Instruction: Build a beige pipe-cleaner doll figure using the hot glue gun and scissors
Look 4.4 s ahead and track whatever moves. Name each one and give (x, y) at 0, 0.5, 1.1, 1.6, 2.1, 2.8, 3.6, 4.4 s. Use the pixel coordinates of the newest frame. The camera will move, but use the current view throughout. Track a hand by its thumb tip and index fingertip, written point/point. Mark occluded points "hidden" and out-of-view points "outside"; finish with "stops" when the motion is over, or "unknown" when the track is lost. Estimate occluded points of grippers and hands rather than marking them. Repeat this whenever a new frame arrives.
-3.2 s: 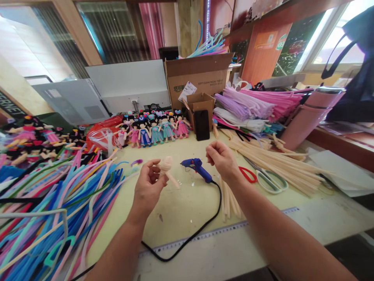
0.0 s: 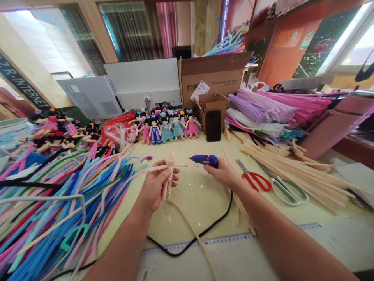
left hand: (175, 168)/(170, 164) (181, 170)/(175, 165) (182, 171)/(176, 166) (183, 172)/(177, 167) (183, 171)/(177, 167) (183, 171)/(177, 167) (179, 169)/(174, 165) (178, 169)/(176, 166)
right hand: (204, 166)/(204, 168) (197, 171)/(206, 173) stops

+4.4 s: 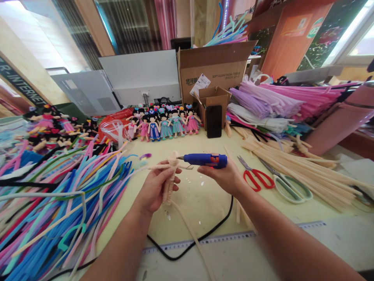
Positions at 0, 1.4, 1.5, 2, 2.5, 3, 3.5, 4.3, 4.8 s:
beige pipe-cleaner doll figure: (172, 173) (173, 175) (173, 175) (173, 175) (173, 175) (172, 175) (173, 175) (169, 173) (172, 186)
blue hot glue gun: (205, 160) (206, 160) (206, 160) (206, 160) (205, 161) (205, 161) (205, 160) (209, 155) (215, 152)
left hand: (177, 167)/(175, 164) (175, 170)/(177, 166) (176, 171)/(178, 166) (177, 170)/(178, 166) (177, 170)/(178, 166) (176, 170)/(176, 166) (177, 170)/(177, 167) (174, 169)/(174, 167) (176, 180)/(172, 177)
right hand: (195, 168)/(202, 168) (195, 169)/(205, 169) (195, 169)/(205, 169) (194, 169)/(204, 169) (193, 170)/(205, 170) (194, 169)/(203, 171) (195, 168)/(202, 169) (200, 162)/(205, 167) (205, 156)/(208, 166)

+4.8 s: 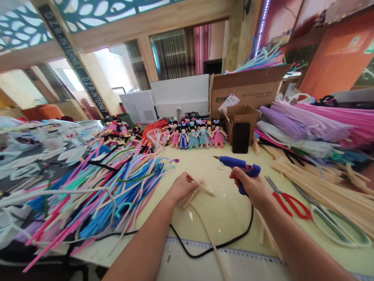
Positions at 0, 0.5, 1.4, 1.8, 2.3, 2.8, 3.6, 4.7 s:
blue hot glue gun: (240, 165) (239, 166) (237, 167) (235, 167) (233, 163) (238, 158) stops
translucent glue stick: hidden hidden hidden (147, 125) (183, 142) (239, 190) (246, 204) (246, 204)
left hand: (200, 185)/(196, 181) (152, 140)/(153, 140) (154, 135)/(152, 138) (143, 119)/(141, 122) (163, 148)/(161, 147) (235, 212)/(226, 201) (256, 220)/(251, 223) (257, 222)/(252, 223)
right hand: (230, 167)/(232, 177) (230, 169)/(231, 179) (228, 170)/(229, 179) (226, 171)/(227, 178) (227, 166)/(230, 177) (231, 168)/(232, 163) stops

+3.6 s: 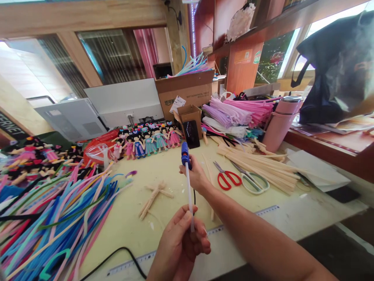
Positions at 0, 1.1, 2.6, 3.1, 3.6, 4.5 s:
blue hot glue gun: (185, 155) (184, 155) hidden hidden (179, 166) (179, 168)
translucent glue stick: (189, 197) (189, 197) (197, 218) (198, 217) (199, 215) (195, 217)
left hand: (195, 208)/(196, 212) (196, 209)/(196, 211) (191, 184)/(194, 192) (187, 184)/(195, 191) (188, 188)/(198, 194) (191, 193)/(200, 209)

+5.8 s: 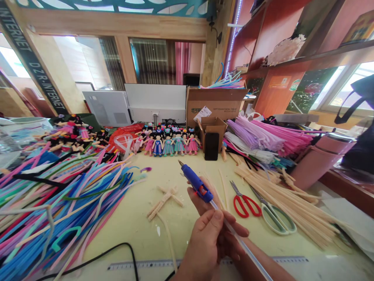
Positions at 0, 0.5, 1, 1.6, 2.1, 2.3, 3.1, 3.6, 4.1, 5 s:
beige pipe-cleaner doll figure: (165, 199) (165, 199) (165, 199) (171, 194) (167, 188) (169, 185) (170, 187) (171, 186) (169, 182) (168, 181)
blue hot glue gun: hidden hidden (193, 183) (197, 179) (203, 177) (203, 176) (201, 180) (204, 177) (205, 177) (200, 181)
translucent glue stick: (240, 240) (239, 240) (236, 233) (247, 210) (253, 206) (253, 204) (253, 202) (256, 201) (257, 201) (252, 203)
left hand: (224, 207)/(230, 221) (222, 206)/(230, 220) (227, 222)/(230, 227) (169, 194)/(167, 197) (175, 185)/(173, 181) (177, 182)/(173, 181) (176, 183)/(175, 186) (174, 182)/(178, 183) (172, 183)/(168, 182) (176, 180)/(173, 174)

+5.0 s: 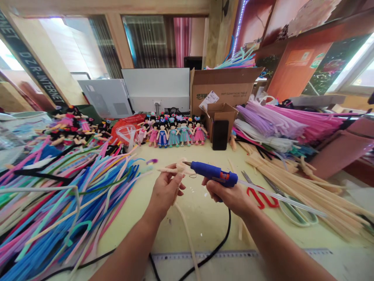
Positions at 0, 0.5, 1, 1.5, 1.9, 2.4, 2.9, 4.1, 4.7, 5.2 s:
translucent glue stick: (279, 197) (276, 196) (274, 197) (275, 201) (280, 198) (277, 191) (277, 189) (276, 187) (271, 188) (240, 181)
right hand: (203, 181)/(207, 189) (201, 183)/(204, 188) (200, 183)/(204, 189) (199, 183)/(206, 190) (203, 181)/(208, 189) (204, 177)/(207, 187) (204, 177)/(207, 188) (205, 176)/(208, 189) (207, 171)/(207, 179) (204, 177)/(202, 179)

